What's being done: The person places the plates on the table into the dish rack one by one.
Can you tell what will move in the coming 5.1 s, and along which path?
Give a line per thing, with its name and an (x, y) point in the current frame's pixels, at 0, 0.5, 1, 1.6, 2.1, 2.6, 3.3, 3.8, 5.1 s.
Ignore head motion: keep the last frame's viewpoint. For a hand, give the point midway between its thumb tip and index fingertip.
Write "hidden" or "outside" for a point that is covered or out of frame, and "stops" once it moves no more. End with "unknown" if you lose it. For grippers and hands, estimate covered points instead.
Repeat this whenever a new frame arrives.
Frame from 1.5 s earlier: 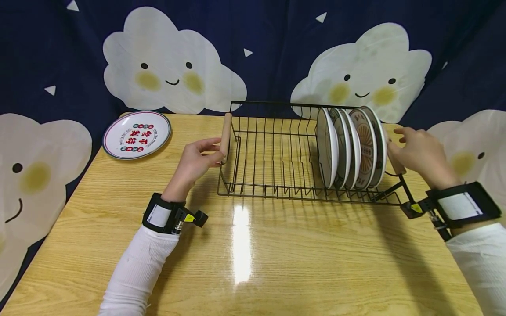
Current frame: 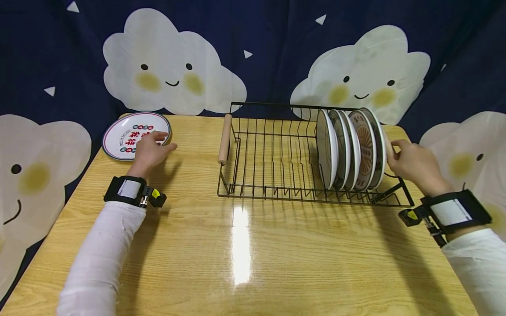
white plate with red characters and teal rim: (137, 137) (137, 137) (136, 136) (136, 136) (135, 135) (134, 135) (143, 139) (148, 139) (178, 133)
left hand: (173, 140) (164, 146) (155, 152) (155, 153) (150, 146) (144, 141) (148, 145) (152, 149) (177, 154)
right hand: (389, 145) (390, 147) (391, 148) (392, 149) (392, 150) (393, 150) (392, 154) (391, 152) (391, 123)

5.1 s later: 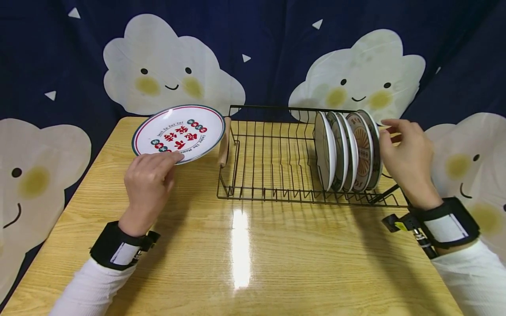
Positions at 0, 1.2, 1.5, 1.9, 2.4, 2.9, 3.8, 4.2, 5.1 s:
white plate with red characters and teal rim: (179, 136) (247, 147) (259, 154) (263, 156) (263, 153) (265, 150) (281, 145) (287, 141) (301, 139)
left hand: (177, 156) (237, 176) (245, 184) (248, 187) (248, 183) (243, 176) (219, 153) (221, 145) (226, 142)
right hand: (387, 125) (310, 134) (306, 136) (305, 140) (307, 137) (308, 135) (317, 128) (322, 123) (325, 115)

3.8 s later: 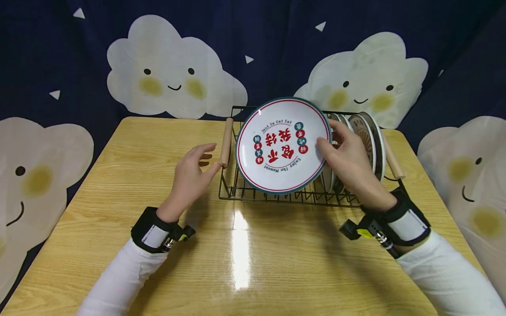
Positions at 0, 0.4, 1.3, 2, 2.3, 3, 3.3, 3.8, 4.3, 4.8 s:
white plate with red characters and teal rim: (283, 146) (290, 143) (304, 141) (314, 140) (321, 140) (330, 143) (330, 143) (331, 144) (327, 147) (325, 150)
left hand: (222, 154) (223, 146) (228, 143) stops
right hand: (320, 129) (325, 124) (328, 117) (338, 118) (343, 113) (351, 120) (351, 119) (352, 124) (344, 122) (342, 125)

